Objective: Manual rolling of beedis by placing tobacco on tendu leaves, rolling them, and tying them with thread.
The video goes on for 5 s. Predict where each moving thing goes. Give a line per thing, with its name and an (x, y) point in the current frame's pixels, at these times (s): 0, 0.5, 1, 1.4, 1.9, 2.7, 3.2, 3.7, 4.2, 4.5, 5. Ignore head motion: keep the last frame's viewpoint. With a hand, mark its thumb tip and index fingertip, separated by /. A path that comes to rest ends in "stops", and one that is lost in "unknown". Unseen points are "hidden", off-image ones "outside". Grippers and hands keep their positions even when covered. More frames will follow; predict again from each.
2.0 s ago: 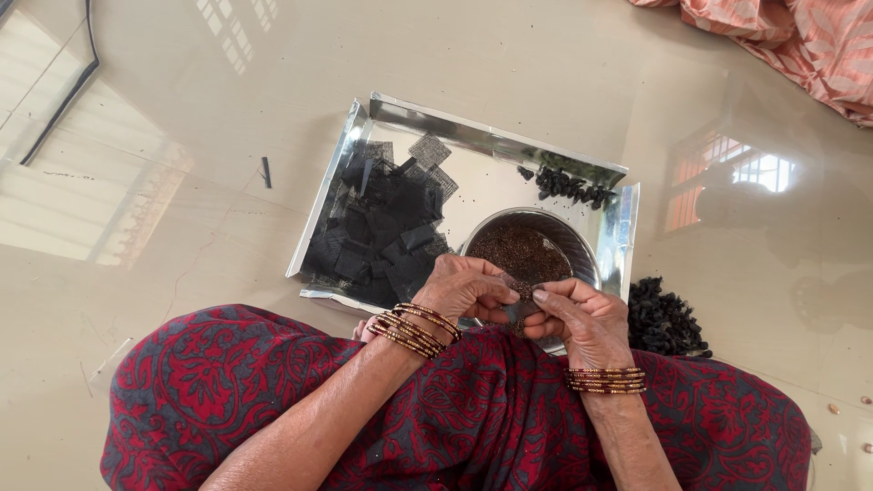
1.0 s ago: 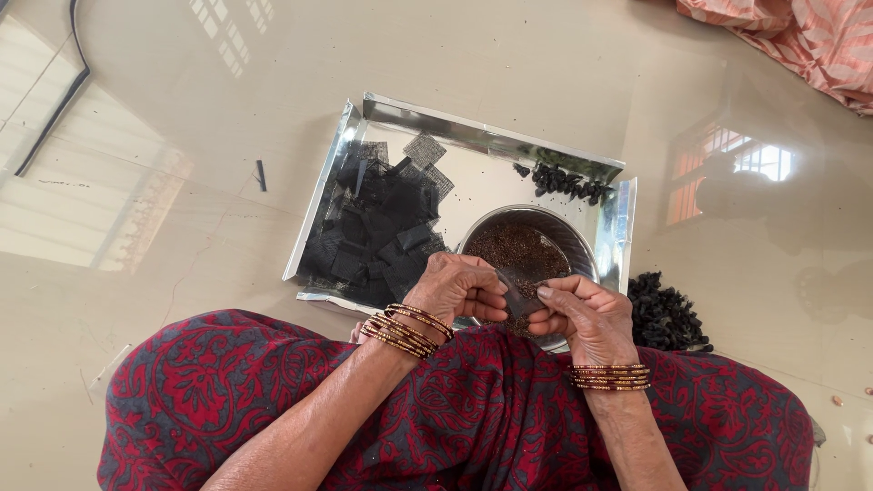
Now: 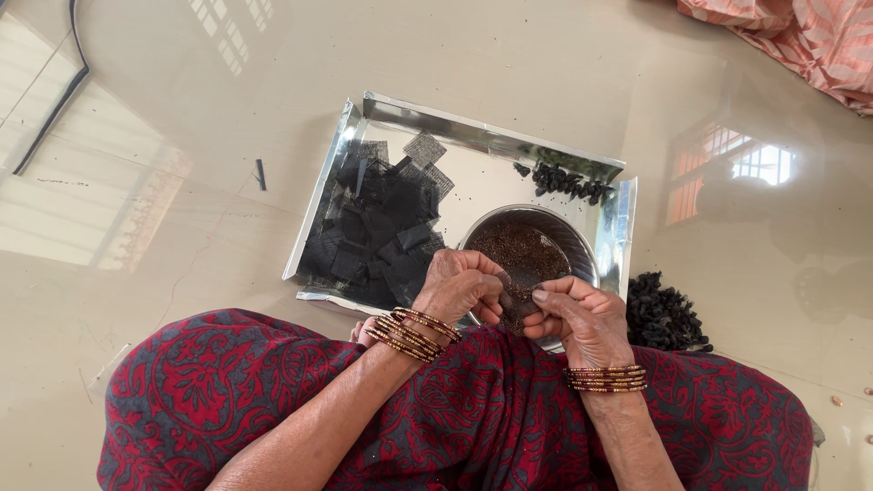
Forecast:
left hand: (497, 284)/(502, 283) (494, 282)/(501, 274) (503, 283)/(506, 270) (507, 291)/(509, 275) (502, 290)/(508, 282) (506, 294)/(502, 287) (509, 290)/(505, 287) (507, 290)/(502, 279) (517, 276)/(518, 263) (508, 283)/(516, 277) (511, 292)/(513, 282)
right hand: (543, 292)/(542, 288) (548, 290)/(546, 285) (555, 289)/(552, 285) (548, 290)/(546, 288) (545, 294)/(542, 295) (536, 298)/(535, 299) (534, 297)/(532, 299) (531, 300)/(529, 300) (541, 293)/(538, 297) stops

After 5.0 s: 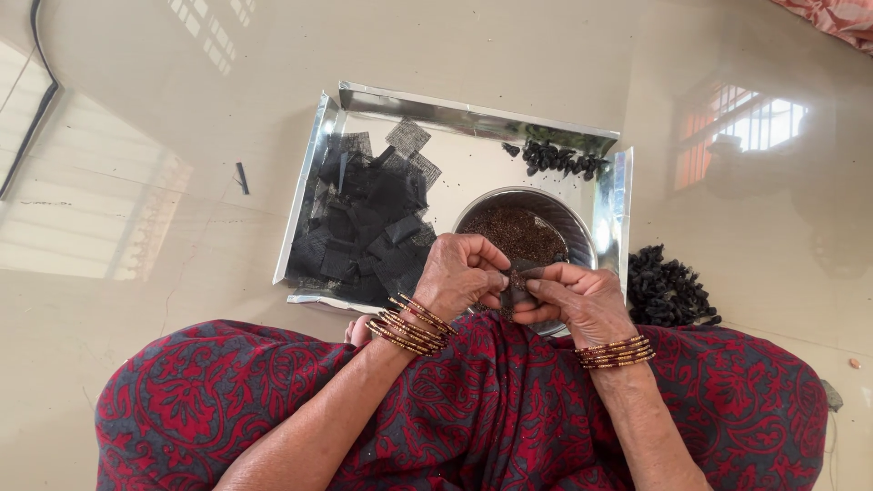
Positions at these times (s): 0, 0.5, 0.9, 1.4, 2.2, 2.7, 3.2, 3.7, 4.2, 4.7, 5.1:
small black mesh square: (517, 289) (516, 289) (517, 277) (516, 285) (515, 286) (510, 270) (495, 267) (489, 263) (508, 272) (518, 282) (515, 277)
left hand: (502, 279)/(504, 268) (500, 281)/(506, 268) (496, 271)/(498, 253) (499, 270)/(499, 266) (499, 274)/(502, 269) (487, 266)/(497, 246) (466, 248)/(471, 244) (473, 253)/(475, 246) (508, 270)/(504, 267) stops
right hand: (534, 283)/(526, 280) (527, 281)/(531, 284) (542, 278)/(538, 279) (530, 280)/(533, 279) (534, 277)/(523, 270) (534, 277)/(521, 266) (517, 275)/(518, 260) (497, 283)/(505, 261) (526, 265)/(527, 260) (532, 267)/(537, 252) (529, 277)/(530, 253)

